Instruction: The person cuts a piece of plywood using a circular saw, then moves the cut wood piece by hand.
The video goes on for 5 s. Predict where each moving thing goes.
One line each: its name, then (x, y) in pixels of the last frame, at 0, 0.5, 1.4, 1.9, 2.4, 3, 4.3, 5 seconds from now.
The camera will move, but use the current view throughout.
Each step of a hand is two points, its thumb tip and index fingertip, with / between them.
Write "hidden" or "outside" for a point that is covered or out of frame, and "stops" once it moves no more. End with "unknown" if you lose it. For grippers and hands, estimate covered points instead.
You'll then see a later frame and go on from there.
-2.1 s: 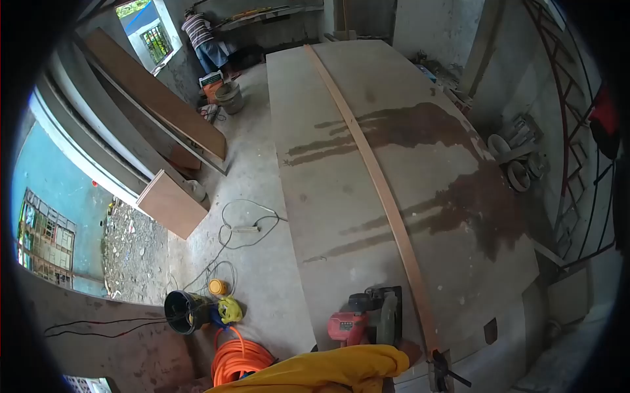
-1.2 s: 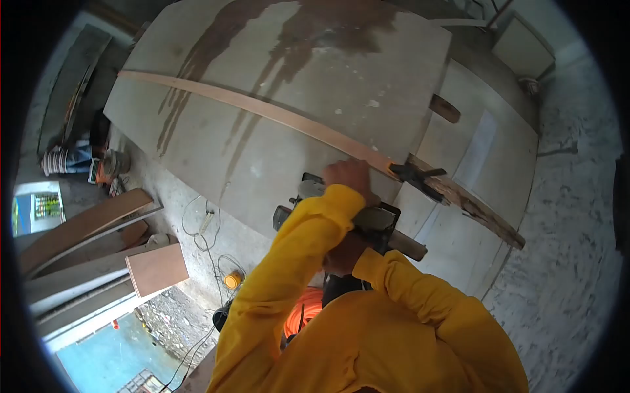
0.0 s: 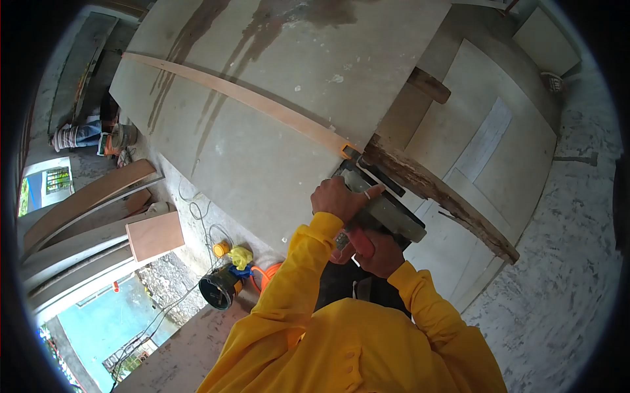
red circular saw: (372, 214) (368, 209) (369, 205) (381, 213) (371, 208) (350, 208) (367, 209) (368, 205)
left hand: (379, 191)/(342, 193) (378, 186)/(344, 192) (378, 180)/(343, 196) (374, 182)/(332, 194) (375, 181)/(337, 195) (379, 181)/(360, 184) (374, 179)/(350, 182) (375, 176)/(349, 186)
right hand: (354, 252)/(360, 239) (361, 249)/(362, 233) (364, 247)/(363, 230) (366, 249)/(371, 237) (366, 248)/(365, 233) (373, 242)/(376, 224) (370, 235)/(368, 228) (370, 238)/(366, 224)

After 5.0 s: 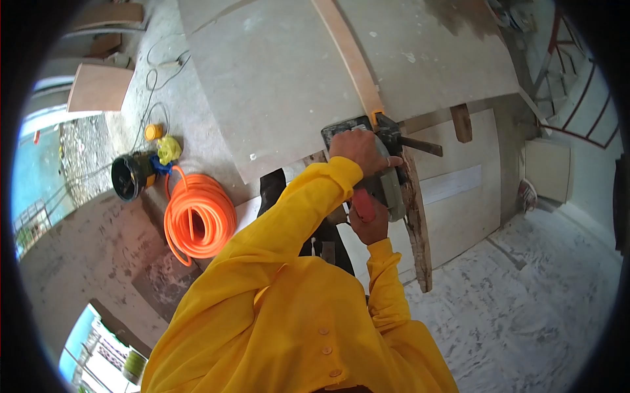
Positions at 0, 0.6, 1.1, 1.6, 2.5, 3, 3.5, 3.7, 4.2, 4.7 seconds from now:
red circular saw: (370, 180) (374, 180) (374, 177) (373, 172) (366, 151) (357, 136) (353, 128) (352, 124) (350, 114) (345, 103)
left hand: (400, 162)/(363, 151) (403, 163)/(362, 152) (402, 158)/(359, 146) (402, 154)/(360, 143) (393, 127)/(350, 123) (384, 107)/(341, 101) (381, 96)/(336, 91) (375, 87)/(335, 83) (369, 76)/(331, 74) (364, 65)/(324, 63)
right hand: (350, 210)/(353, 195) (350, 209)/(356, 195) (349, 207)/(356, 194) (349, 205)/(355, 193) (347, 182)/(349, 165) (338, 165)/(342, 150) (333, 156)/(338, 144) (331, 153)/(336, 140) (328, 146)/(332, 132) (323, 133)/(328, 122)

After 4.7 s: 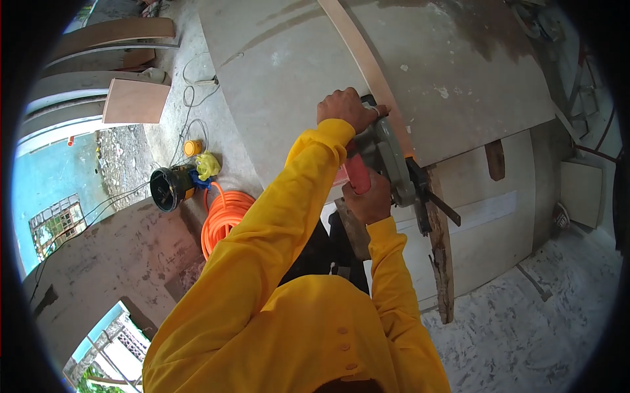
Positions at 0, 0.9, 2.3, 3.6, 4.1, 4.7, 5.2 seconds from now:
red circular saw: (369, 151) (357, 125) (336, 133) (338, 132) (338, 127) (341, 115) (334, 104)
black saw power cord: hidden hidden (373, 192) (276, 190) (297, 163) (287, 167) (283, 171)
left hand: (388, 111)/(349, 107) (371, 83)/(338, 80) (381, 215)/(367, 197) (223, 186)/(222, 181) (232, 102)/(241, 110) (228, 81)/(234, 101) (226, 81)/(232, 102)
right hand: (347, 183)/(351, 172) (336, 154)/(340, 143) (337, 144)/(339, 138) (344, 138)/(346, 139) (339, 143)/(346, 141) (335, 147)/(341, 139) (328, 132)/(335, 128)

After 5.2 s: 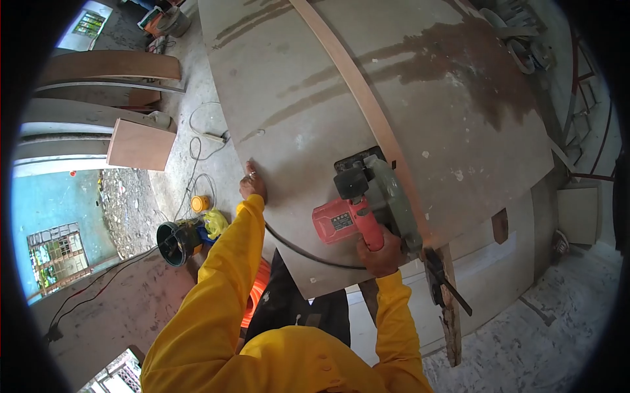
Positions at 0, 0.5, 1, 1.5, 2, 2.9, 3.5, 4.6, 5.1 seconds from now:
red circular saw: (365, 208) (358, 189) (349, 169) (339, 146) (325, 113) (299, 69) (289, 58) (276, 35) (269, 25)
black saw power cord: (306, 254) (308, 259) (313, 261) (312, 257) (316, 243) (310, 220) (296, 194) (269, 140) (267, 130)
left hand: (247, 160)/(251, 179) (249, 162)/(253, 180) (249, 166)/(256, 182) (251, 167)/(258, 184) (251, 166)/(257, 184) (252, 168)/(260, 187) (231, 150)/(242, 164) (228, 78)/(225, 95) (230, 79)/(222, 96)
right hand: (361, 238)/(366, 232) (355, 217)/(359, 210) (342, 193)/(349, 188) (332, 164)/(339, 161) (315, 127)/(323, 125) (288, 73)/(297, 74) (281, 58)/(289, 60) (270, 35)/(279, 38) (264, 25)/(272, 27)

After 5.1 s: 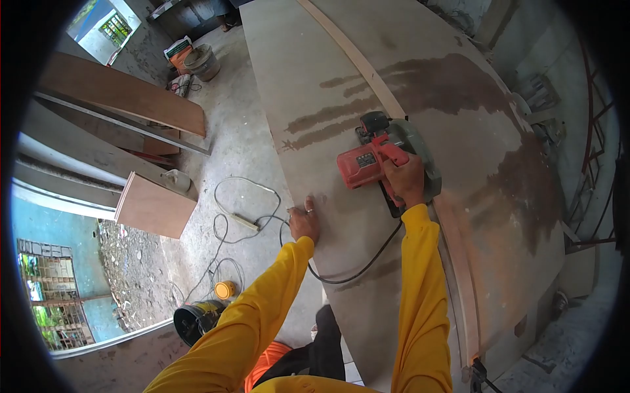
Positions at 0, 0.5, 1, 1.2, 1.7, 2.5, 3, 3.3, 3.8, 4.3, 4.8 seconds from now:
red circular saw: (390, 158) (384, 144) (377, 130) (373, 125) (365, 113) (356, 96) (348, 85) (344, 79) (340, 74) (336, 69) (331, 64)
black saw power cord: (356, 275) (359, 270) (359, 261) (357, 259) (360, 244) (354, 227) (348, 219) (347, 212) (344, 206) (330, 196) (313, 163)
left hand: (309, 199)/(291, 211) (309, 199)/(298, 212) (310, 200)/(297, 213) (309, 202)/(295, 214) (310, 203)/(298, 218) (310, 207)/(295, 221) (310, 209)/(297, 224) (310, 211)/(298, 226) (311, 214)/(298, 229) (267, 167)/(267, 184) (270, 95)/(261, 113)
right hand: (385, 157)/(390, 159) (378, 144)/(384, 146) (371, 132)/(377, 134) (368, 125)/(373, 129) (359, 113)/(365, 116) (346, 95)/(353, 99) (339, 84)/(346, 88) (334, 77)/(341, 81) (330, 71)/(337, 75) (328, 67)/(336, 71) (328, 63)/(334, 66)

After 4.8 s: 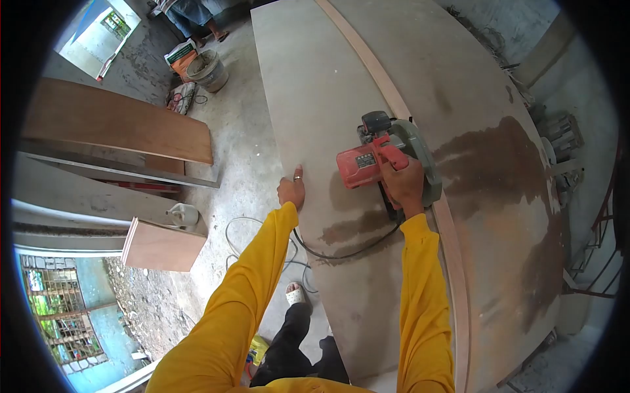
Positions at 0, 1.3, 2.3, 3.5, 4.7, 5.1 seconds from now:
red circular saw: (388, 160) (373, 126) (365, 106) (352, 75) (348, 59) (349, 57)
black saw power cord: (346, 256) (349, 246) (348, 237) (346, 205) (312, 162) (315, 151)
left hand: (299, 166)/(287, 181) (302, 173)/(292, 186) (307, 182)/(296, 194) (308, 185)/(299, 196) (265, 91)/(263, 113) (276, 74)/(268, 96)
right hand: (385, 159)/(390, 161) (373, 126)/(379, 129) (366, 104)/(372, 107) (350, 72)/(356, 77) (342, 60)/(346, 64) (344, 62)/(349, 65)

